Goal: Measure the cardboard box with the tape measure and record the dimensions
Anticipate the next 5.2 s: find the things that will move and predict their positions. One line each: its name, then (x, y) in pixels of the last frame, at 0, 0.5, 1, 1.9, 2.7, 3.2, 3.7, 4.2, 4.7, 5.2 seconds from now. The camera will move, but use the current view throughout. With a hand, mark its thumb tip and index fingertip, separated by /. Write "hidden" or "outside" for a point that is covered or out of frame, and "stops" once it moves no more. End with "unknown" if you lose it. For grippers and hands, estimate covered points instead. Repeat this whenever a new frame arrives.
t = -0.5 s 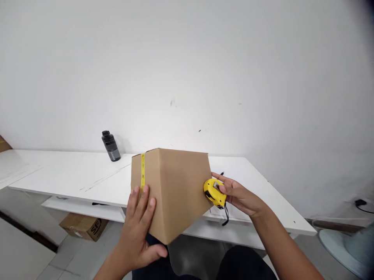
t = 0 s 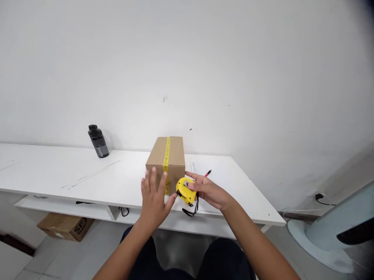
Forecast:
cardboard box with yellow tape: (167, 164) (165, 162) (165, 162) (161, 160) (157, 177) (158, 174) stops
yellow tape measure: (186, 191) (188, 197) (181, 242) (174, 196) (184, 201) (177, 208) (195, 178) (192, 177) stops
left hand: (172, 192)/(165, 172) (155, 194)/(146, 180) (169, 255)/(172, 242) (139, 156)/(142, 153) (140, 196)/(136, 186) (146, 221)/(155, 216) (120, 181)/(129, 175) (127, 185)/(133, 174) stops
right hand: (188, 184)/(181, 173) (191, 191)/(186, 186) (183, 238)/(178, 233) (176, 186)/(182, 178) (180, 195)/(183, 177) (172, 209)/(178, 189) (196, 178)/(201, 170) (192, 181)/(195, 171) stops

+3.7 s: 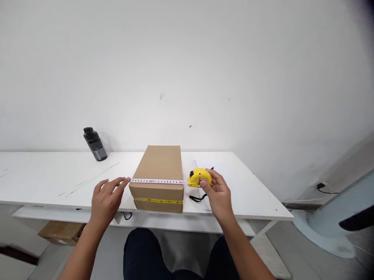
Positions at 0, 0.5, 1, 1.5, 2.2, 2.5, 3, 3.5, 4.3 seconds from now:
yellow tape measure: (200, 178) (196, 177) (197, 177) (197, 177) (199, 213) (197, 222) (214, 208) (214, 206) (217, 209)
left hand: (120, 185)/(130, 178) (128, 188)/(134, 176) (129, 189)/(134, 177) (128, 189)/(135, 178) (186, 226)/(190, 228) (201, 229)/(192, 209) (223, 221)/(220, 202) (223, 222)/(227, 204) (222, 219)/(226, 203)
right hand: (202, 178)/(206, 169) (198, 181)/(200, 169) (198, 181)/(201, 170) (198, 182)/(202, 170) (198, 212)/(199, 200) (200, 213)/(197, 213) (219, 170)/(215, 162) (214, 168)/(211, 168) (203, 181)/(214, 187)

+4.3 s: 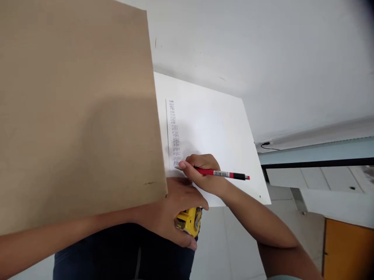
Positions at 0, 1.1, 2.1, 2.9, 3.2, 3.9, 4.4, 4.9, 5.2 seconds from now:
red and black pen: (214, 173) (210, 173) (210, 173) (212, 171) (213, 171) (219, 168) (240, 167) (201, 137) (193, 130)
left hand: (196, 252)/(208, 212) (195, 250)/(205, 212) (198, 253)/(205, 213) (199, 256)/(205, 212) (200, 258)/(206, 214) (204, 259)/(209, 216) (206, 265)/(212, 213) (207, 263)/(211, 211) (202, 264)/(208, 211)
right hand: (179, 162)/(194, 176) (180, 163)/(193, 177) (181, 161)/(198, 177) (184, 158)/(197, 174) (184, 156)/(197, 174) (184, 155)/(202, 172) (196, 148)/(188, 155) (207, 137)/(203, 126) (203, 132)/(198, 124)

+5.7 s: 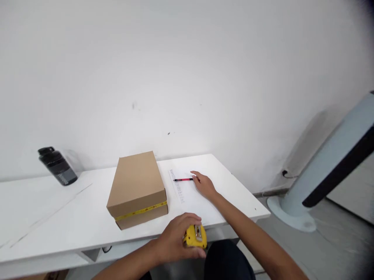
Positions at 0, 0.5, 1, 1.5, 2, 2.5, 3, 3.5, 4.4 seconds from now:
yellow tape measure: (195, 236) outside (176, 266) (180, 174) (184, 177) (174, 181) (175, 181) (185, 191) (192, 246)
red and black pen: (184, 180) (184, 189) stops
left hand: (205, 265)/(201, 224) outside/(177, 271) outside/(157, 273) (87, 198)/(88, 192) (92, 214)/(98, 208) (102, 214)/(109, 201) (108, 215)/(110, 203) (99, 231)/(100, 228) (185, 272)/(176, 230)
right hand: (195, 176)/(191, 173) outside/(170, 274) (173, 274)/(174, 254) (180, 178)/(185, 165) (185, 178)/(186, 167) (175, 184)/(176, 172) (175, 186)/(177, 173) (185, 193)/(187, 180) (195, 247)/(194, 235)

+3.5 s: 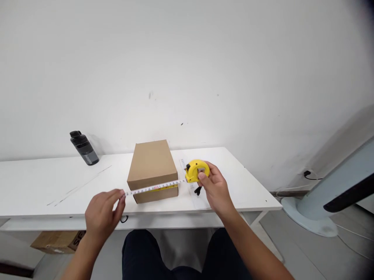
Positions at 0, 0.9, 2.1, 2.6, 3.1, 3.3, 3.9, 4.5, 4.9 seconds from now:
cardboard box with yellow tape: (153, 171) (153, 171) (145, 179) (166, 176) stops
yellow tape measure: (197, 171) (200, 219) (203, 226) (198, 222) (169, 204) (170, 206) (216, 162) (215, 165) (213, 165)
left hand: (123, 196)/(124, 194) (195, 233)/(188, 202) (127, 197)/(136, 184) (127, 185)/(139, 187) (154, 222)/(158, 217) (160, 225)/(158, 212) (127, 182)/(127, 179) (132, 184)/(134, 180) (135, 185)/(136, 178)
right hand: (198, 173)/(200, 163) (204, 219)/(202, 212) (207, 223)/(203, 217) (206, 223)/(201, 209) (171, 205)/(177, 194) (171, 206)/(175, 195) (225, 157)/(222, 153) (226, 164)/(223, 156) (223, 165)/(221, 157)

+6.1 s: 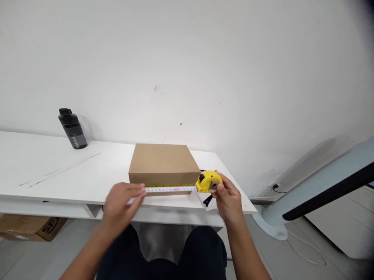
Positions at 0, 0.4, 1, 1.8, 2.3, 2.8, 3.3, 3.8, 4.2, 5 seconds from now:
cardboard box with yellow tape: (163, 170) (163, 170) (161, 168) (167, 186) (175, 183) (171, 183) (177, 180) stops
yellow tape measure: (209, 182) (197, 220) (191, 209) (224, 211) (214, 193) (208, 178) (204, 223) (229, 201) (217, 200) (217, 210)
left hand: (145, 192)/(145, 191) (195, 241)/(191, 231) (144, 193)/(132, 180) (145, 203)/(122, 174) (163, 204)/(139, 188) (178, 219)/(161, 201) (163, 224)/(180, 221) (135, 176)/(136, 169) (140, 185)/(147, 172) (145, 185)/(145, 173)
right hand: (217, 181)/(214, 172) (204, 212)/(199, 205) (189, 193)/(188, 183) (220, 187)/(206, 172) (222, 177)/(217, 168) (221, 177)/(212, 166) (212, 236)/(204, 200) (228, 206)/(235, 193) (212, 207)/(227, 191) (212, 218)/(228, 201)

